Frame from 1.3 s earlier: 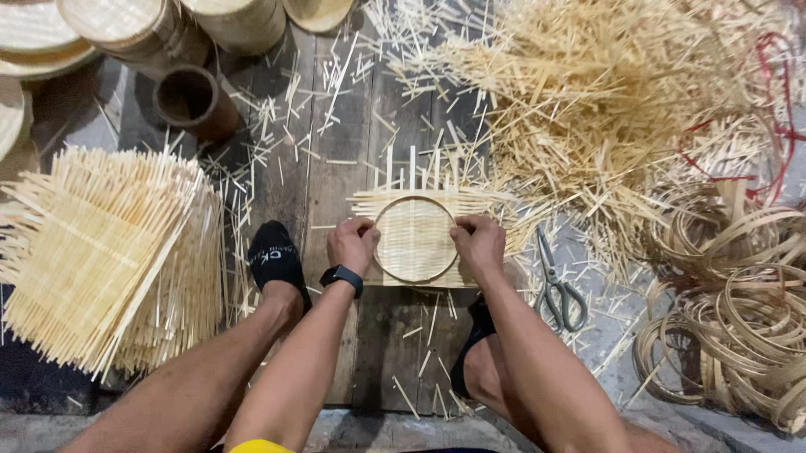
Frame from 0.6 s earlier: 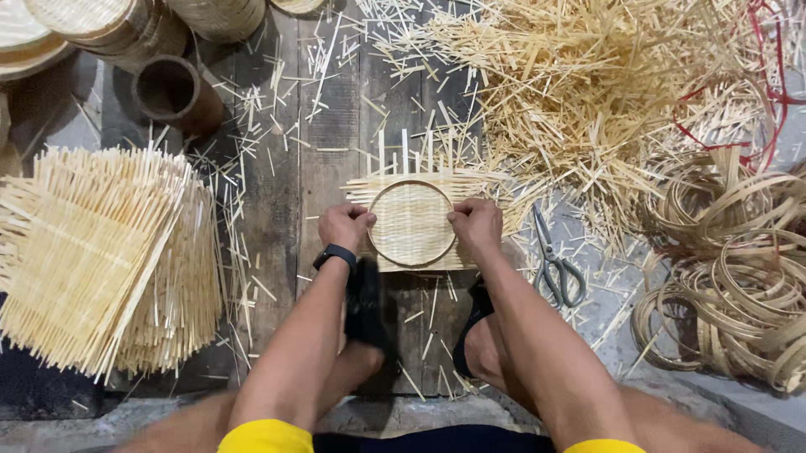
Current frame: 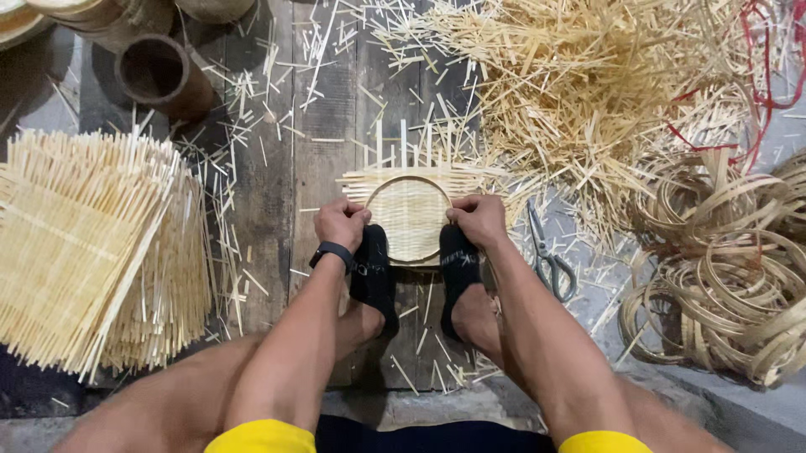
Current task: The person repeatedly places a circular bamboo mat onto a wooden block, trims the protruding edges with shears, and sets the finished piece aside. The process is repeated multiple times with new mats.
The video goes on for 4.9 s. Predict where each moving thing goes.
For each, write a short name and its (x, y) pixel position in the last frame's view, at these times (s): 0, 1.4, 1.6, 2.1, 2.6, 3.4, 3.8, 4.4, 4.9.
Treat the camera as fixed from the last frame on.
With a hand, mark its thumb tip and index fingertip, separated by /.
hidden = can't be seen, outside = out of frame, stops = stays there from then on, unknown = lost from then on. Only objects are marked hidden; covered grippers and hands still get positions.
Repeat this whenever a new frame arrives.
woven bamboo mat: (409, 216) (426, 222) (423, 221) (422, 218) (411, 221) (410, 237) (410, 227) (417, 217) (438, 237)
left hand: (366, 211)/(360, 209) (406, 187)/(407, 178) (406, 186)/(405, 176) (404, 184)/(403, 179) (401, 172)/(397, 180) (392, 176)/(379, 165) (372, 195)/(368, 202) (415, 188)/(400, 160) (416, 258)/(427, 246)
right hand: (451, 211)/(457, 206) (390, 268)/(395, 222) (389, 266)/(394, 220) (401, 250)/(402, 222) (419, 179)/(418, 181) (395, 174)/(389, 176) (376, 173)/(386, 180) (467, 165)/(472, 151) (547, 242)/(562, 230)

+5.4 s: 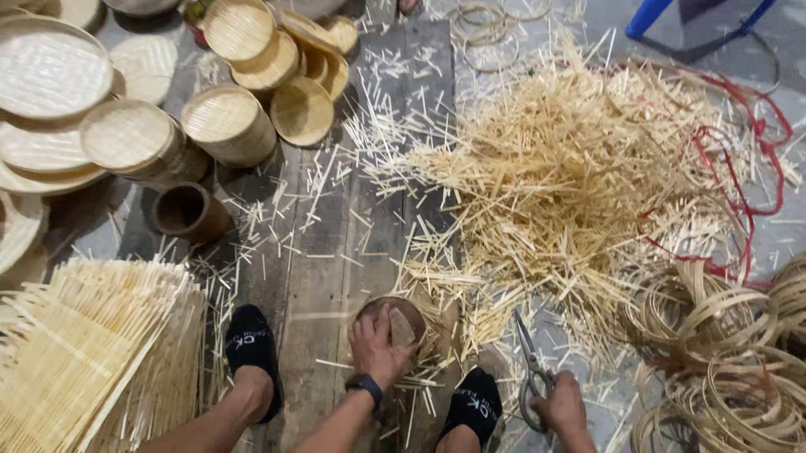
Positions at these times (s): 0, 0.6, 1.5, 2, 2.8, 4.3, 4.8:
woven bamboo mat: (405, 345) (419, 328) (426, 323) (428, 330) (422, 332) stops
round wooden block with handle: (390, 330) (402, 311) (420, 314) (424, 327) stops
metal shears: (534, 371) (521, 370) (483, 334) (474, 320) (475, 318) (479, 323) (467, 320)
left hand: (412, 345)/(387, 299) (421, 341)/(404, 292) (436, 345)/(424, 298) (425, 359)/(435, 312) (427, 349)/(412, 297) (423, 364)/(418, 303) (434, 361)/(425, 305)
right hand: (531, 396)/(558, 377) (506, 380)/(529, 375) (482, 351)/(506, 336) (485, 337)/(504, 324) (486, 338)/(505, 321) (493, 333)/(506, 320) (489, 332)/(499, 320)

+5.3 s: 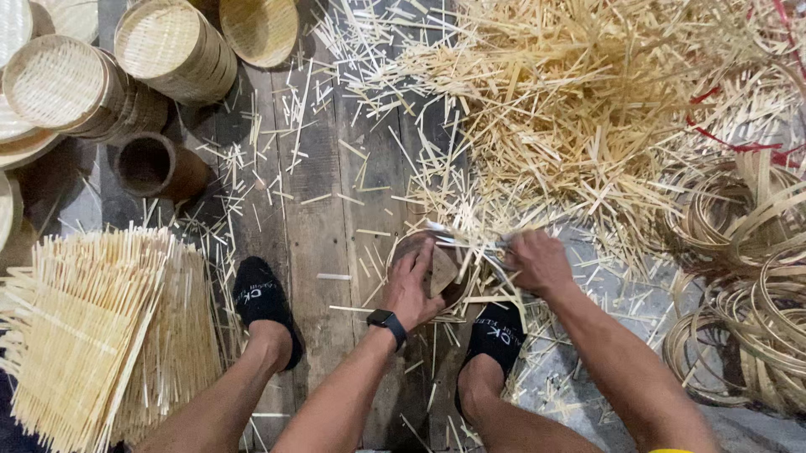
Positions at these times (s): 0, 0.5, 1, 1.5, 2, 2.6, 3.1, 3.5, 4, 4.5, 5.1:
woven bamboo mat: (431, 272) (427, 276) (431, 277) (447, 275) (430, 264) (436, 287) (431, 280) (439, 280) (408, 260) (404, 250) (400, 288)
bamboo hoop: hidden hidden (431, 280) (447, 275) (430, 267) (436, 287) (431, 280) (439, 280) hidden hidden (400, 288)
round wooden block with handle: (429, 271) (429, 275) (433, 286) (445, 303) (428, 292) (431, 286) (429, 284) (440, 300) (421, 275) (418, 268) (465, 292)
metal shears: (482, 244) (488, 250) (569, 227) (578, 230) stops
left hand: (438, 298)/(428, 237) (428, 307)/(450, 256) (419, 254)/(416, 245) (434, 282)/(435, 265) (387, 284)/(392, 258) (400, 293)/(408, 285) (416, 304)/(417, 301) (414, 301)/(412, 274) (402, 250)/(406, 241) (395, 235)/(400, 238) (359, 269)/(360, 265)
right hand: (512, 259)/(524, 254) (512, 265)/(517, 251) (556, 260)/(581, 228) (459, 286)/(456, 261) (465, 284)/(460, 267) (462, 292)/(454, 290) (456, 296)/(453, 306) (441, 302)/(473, 263) (419, 278)/(425, 263) (413, 275)/(435, 264) (499, 285)/(497, 281)

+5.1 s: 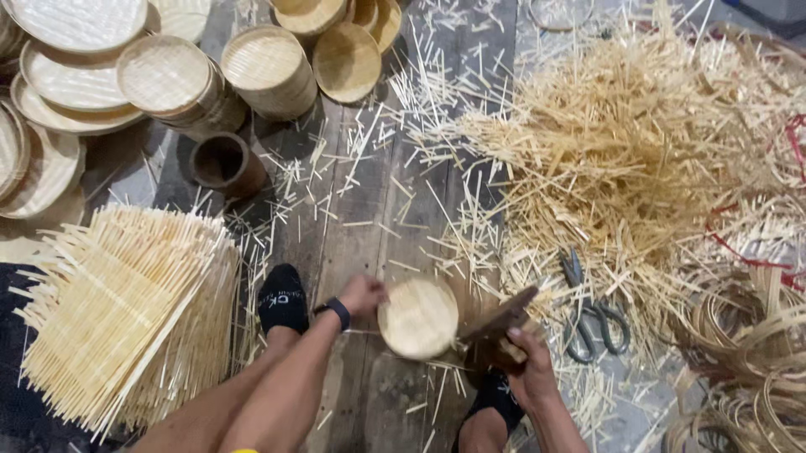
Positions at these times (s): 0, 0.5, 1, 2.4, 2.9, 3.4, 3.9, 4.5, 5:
round wooden block with handle: (501, 327) (482, 330) (427, 325) (396, 328) hidden hidden hidden hidden hidden
woven bamboo mat: (111, 315) (111, 315) (111, 315) (285, 249) (431, 304) (432, 301) (454, 290) stops
bamboo hoop: hidden hidden hidden hidden hidden hidden hidden (780, 430) outside
thin bamboo hoop: hidden hidden hidden hidden hidden hidden hidden (734, 389) (700, 412)
left hand: (384, 291)/(384, 287) (427, 294)/(424, 287) (316, 256)/(305, 222) (301, 295)/(306, 285) (389, 305)/(365, 283) (389, 296)/(385, 286) (370, 258)/(336, 244) (387, 248)/(361, 227) (531, 306)/(526, 281)
right hand: (517, 332)/(515, 329) (506, 336)/(494, 323) (469, 329)/(462, 337) (511, 305)/(480, 309) (475, 310)/(483, 313) (488, 304)/(497, 294) (794, 331)/outside (702, 400)/(707, 400) outside

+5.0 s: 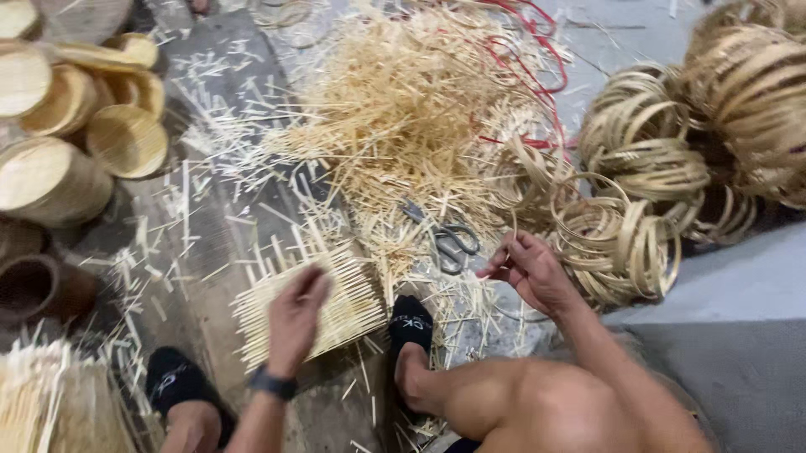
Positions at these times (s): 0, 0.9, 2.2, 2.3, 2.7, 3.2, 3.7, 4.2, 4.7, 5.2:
woven bamboo mat: (312, 308) (312, 308) (312, 308) (312, 308) (312, 308) (312, 308) (312, 308) (312, 308) (312, 308) (296, 321)
bamboo hoop: (526, 239) (303, 312) (254, 295) (264, 305) (307, 324) (280, 313) (297, 322) stops
left hand: (326, 281)/(322, 267) (224, 285)/(229, 313) (168, 288)/(195, 300) (190, 291)/(210, 304) (244, 288)/(235, 315) (212, 304)/(224, 305) (257, 336)/(251, 333) (255, 334)/(252, 333) (260, 337)/(253, 334) (260, 308)/(258, 304)
right hand: (516, 243)/(507, 247) (328, 240)/(334, 258) (329, 244)/(314, 256) (334, 243)/(316, 268) (320, 257)/(348, 282) (321, 286)/(324, 277) (329, 297)/(334, 290) (330, 297)/(334, 290) (333, 299)/(339, 292) (300, 353)/(300, 293)

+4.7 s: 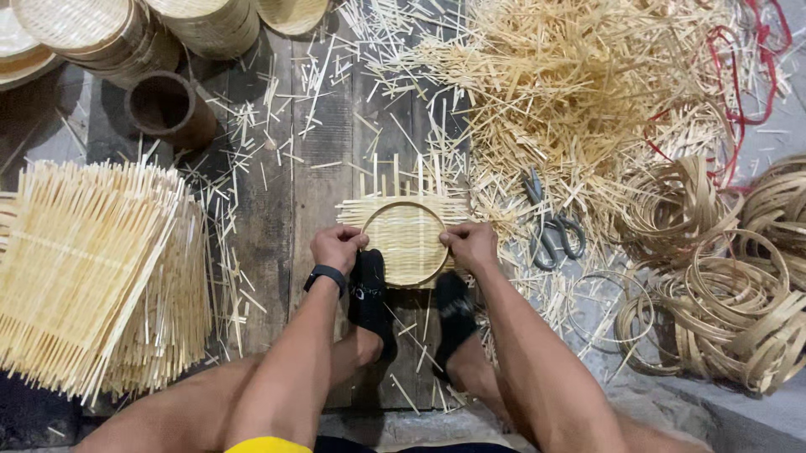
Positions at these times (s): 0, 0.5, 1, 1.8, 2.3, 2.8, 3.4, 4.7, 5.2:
round wooden block with handle: hidden hidden hidden hidden (421, 252) (404, 248) (412, 235) (417, 247) (418, 252)
metal shears: (547, 221) (547, 221) (547, 221) (547, 221) (547, 221) (532, 256) (551, 257) (466, 247) (471, 246)
woven bamboo mat: (405, 239) (409, 245) (417, 249) (408, 267) (433, 260) (417, 255) (423, 246) (423, 255) (419, 258)
bamboo hoop: (404, 243) (409, 249) (412, 253) (408, 268) hidden hidden hidden hidden hidden
left hand: (363, 241)/(357, 235) (379, 216)/(377, 211) (396, 217)/(402, 215) (398, 220)/(396, 228) (408, 290)/(426, 278) (420, 269)/(397, 214) (429, 246)/(392, 218) (436, 273)/(406, 225) (416, 284)/(424, 229)
right hand: (443, 239)/(449, 235) (403, 277)/(421, 220) (390, 290)/(388, 248) (427, 208)/(422, 226) (566, 263)/(573, 267) (538, 281)/(541, 266) (525, 274)/(517, 281) (474, 265)/(494, 252) (481, 255)/(498, 250)

